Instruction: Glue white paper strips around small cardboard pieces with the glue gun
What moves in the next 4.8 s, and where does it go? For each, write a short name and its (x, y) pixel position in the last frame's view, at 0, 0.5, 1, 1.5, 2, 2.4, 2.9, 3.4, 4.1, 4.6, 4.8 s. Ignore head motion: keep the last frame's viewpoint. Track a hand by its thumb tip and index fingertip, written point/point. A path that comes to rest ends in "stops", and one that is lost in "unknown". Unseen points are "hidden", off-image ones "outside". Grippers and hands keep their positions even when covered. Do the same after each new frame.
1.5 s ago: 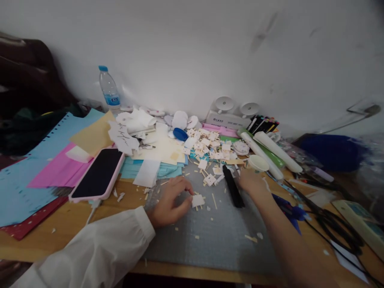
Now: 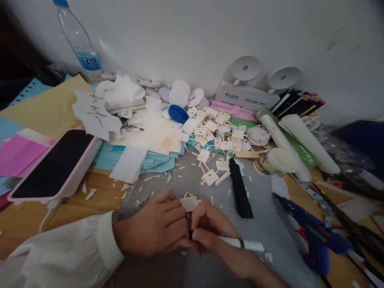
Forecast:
white marker pen: (227, 241) (286, 267) (230, 217) (228, 215) (222, 220) (228, 215) (225, 221) (223, 221) (231, 219) (223, 229) (217, 229)
white pen cap: (183, 231) (181, 249) (171, 191) (176, 196) (177, 199) (177, 199) (177, 199) (177, 199) (178, 203) (178, 211) (177, 214)
paper-wrapped square figure with stick limbs: (189, 204) (189, 204) (189, 204) (188, 209) stops
left hand: (193, 241)/(182, 236) (185, 249)/(170, 260) (185, 217)/(178, 198) (178, 215)/(181, 203) (178, 216)/(182, 205) (177, 215)/(182, 205) (176, 215)/(181, 205) (176, 215)/(181, 205) (182, 225)/(183, 210) (176, 227)/(179, 220) (176, 226)/(177, 222)
right hand: (196, 231)/(196, 233) (253, 238)/(241, 241) (201, 204)/(205, 200) (197, 209)/(203, 211) (192, 212)/(197, 215) (198, 208)/(204, 213) (196, 215)/(202, 219) (194, 215)/(199, 218) (211, 212)/(204, 206) (203, 222)/(200, 218) (197, 224)/(194, 222)

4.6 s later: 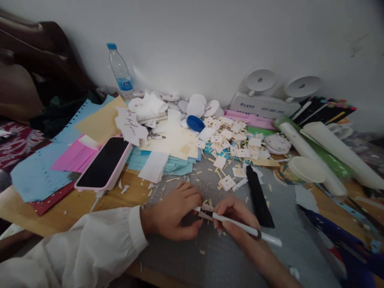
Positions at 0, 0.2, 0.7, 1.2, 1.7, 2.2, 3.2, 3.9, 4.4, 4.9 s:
white marker pen: (241, 226) (236, 227) (228, 236) (226, 225) (199, 158) (252, 139) (237, 198) (251, 189) stops
white pen cap: (197, 209) (197, 212) (194, 218) (194, 212) hidden hidden hidden hidden hidden hidden
white paper strip: (154, 166) (154, 166) (154, 166) (154, 166) (154, 166) (154, 166) (154, 166) (153, 180) (235, 217) (217, 212)
left hand: (197, 223)/(199, 216) (196, 222)/(198, 218) (194, 218)/(195, 222) (198, 217)/(191, 222) (191, 173)/(180, 186) (239, 157)/(225, 172) (199, 218)/(194, 214) (172, 159)/(178, 158) (220, 195)/(215, 177) (190, 154)/(188, 144)
right hand: (223, 218)/(219, 216) (216, 220)/(213, 219) (210, 233)/(205, 229) (210, 225)/(206, 215) (224, 202)/(231, 216) (212, 220)/(214, 211) (242, 200)/(230, 204) (243, 196)/(241, 183) (240, 217)/(232, 201) (222, 208)/(218, 207)

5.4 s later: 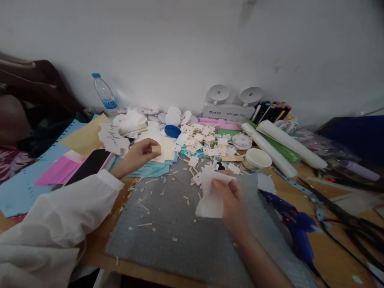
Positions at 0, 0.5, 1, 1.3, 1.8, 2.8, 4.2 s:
white paper strip: (212, 194) (172, 223) (172, 223) (171, 228) (169, 224) (170, 217) (171, 206)
small tan cardboard square: (156, 150) (166, 189) (178, 202) (170, 214) (172, 214) (174, 215) (176, 203)
left hand: (160, 152)/(159, 148) (168, 187)/(175, 179) (168, 204)/(170, 194) (160, 204)/(167, 201) (170, 207)/(177, 191) (172, 201)/(171, 213) (173, 201)/(172, 206)
right hand: (214, 180)/(213, 177) (189, 196)/(186, 184) (184, 198)/(183, 195) (176, 209)/(174, 211) (178, 209)/(175, 206) (174, 202)/(172, 203) (176, 200)/(182, 207)

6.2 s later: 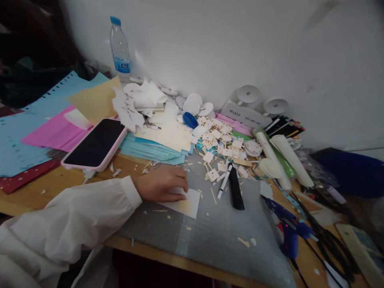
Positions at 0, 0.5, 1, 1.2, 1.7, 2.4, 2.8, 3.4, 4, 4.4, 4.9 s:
white paper strip: (183, 202) (185, 202) (185, 202) (185, 202) (182, 203) (184, 198) (193, 190) (193, 192) (193, 192) (189, 196) (185, 198)
small tan cardboard square: (185, 206) (187, 203) (187, 203) (187, 203) (187, 201) (194, 198) (202, 195) (202, 194) (202, 194) (204, 197) (199, 195)
left hand: (186, 197)/(187, 195) (184, 203)/(184, 199) (186, 201)/(185, 198) (187, 201)/(185, 198) (187, 203)/(185, 197) (193, 199)/(189, 192) (204, 199)/(208, 183) (205, 205)/(207, 204) (204, 202)/(203, 206) (202, 190)/(202, 184) (197, 197)/(207, 193)

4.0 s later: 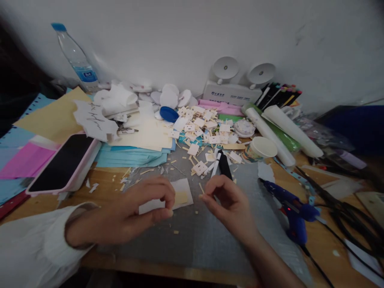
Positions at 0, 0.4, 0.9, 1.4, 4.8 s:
white paper strip: (171, 197) (167, 201) (166, 202) (167, 204) (181, 211)
small tan cardboard square: (181, 197) (183, 199) (183, 196) (188, 196) (167, 179)
blue hot glue gun: (292, 206) (292, 206) (292, 206) (292, 206) (376, 200)
left hand: (170, 211)/(169, 215) (179, 192)/(180, 185) (180, 199)/(190, 192) (188, 195)/(190, 193) (164, 179)/(164, 182)
right hand: (200, 196)/(206, 197) (210, 183)/(206, 189) (218, 181)/(212, 183) (216, 179)/(211, 183) (311, 199)/(324, 209)

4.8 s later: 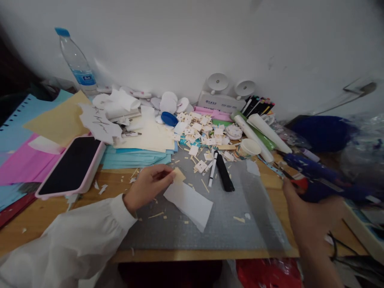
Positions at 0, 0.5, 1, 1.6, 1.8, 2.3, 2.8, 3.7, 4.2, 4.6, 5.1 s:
blue hot glue gun: (324, 176) (223, 159) (219, 160) (216, 158) (215, 159) (217, 160) (217, 168) (213, 170) stops
left hand: (176, 175)/(175, 178) (178, 181)/(166, 182) (180, 182)/(180, 169) (181, 182)/(178, 169) (181, 183)/(178, 170) (180, 179)/(180, 167) (179, 183)/(177, 166) (179, 183)/(181, 163) (180, 187)/(179, 169) stops
right hand: (288, 182)/(296, 188) (211, 164)/(218, 171) (209, 167)/(215, 173) (209, 166)/(213, 166) (208, 167)/(213, 167) (209, 167)/(214, 167) (210, 173)/(215, 179) (210, 175)/(212, 179) (211, 176)/(215, 182) (212, 176)/(215, 182) (210, 176)/(212, 174)

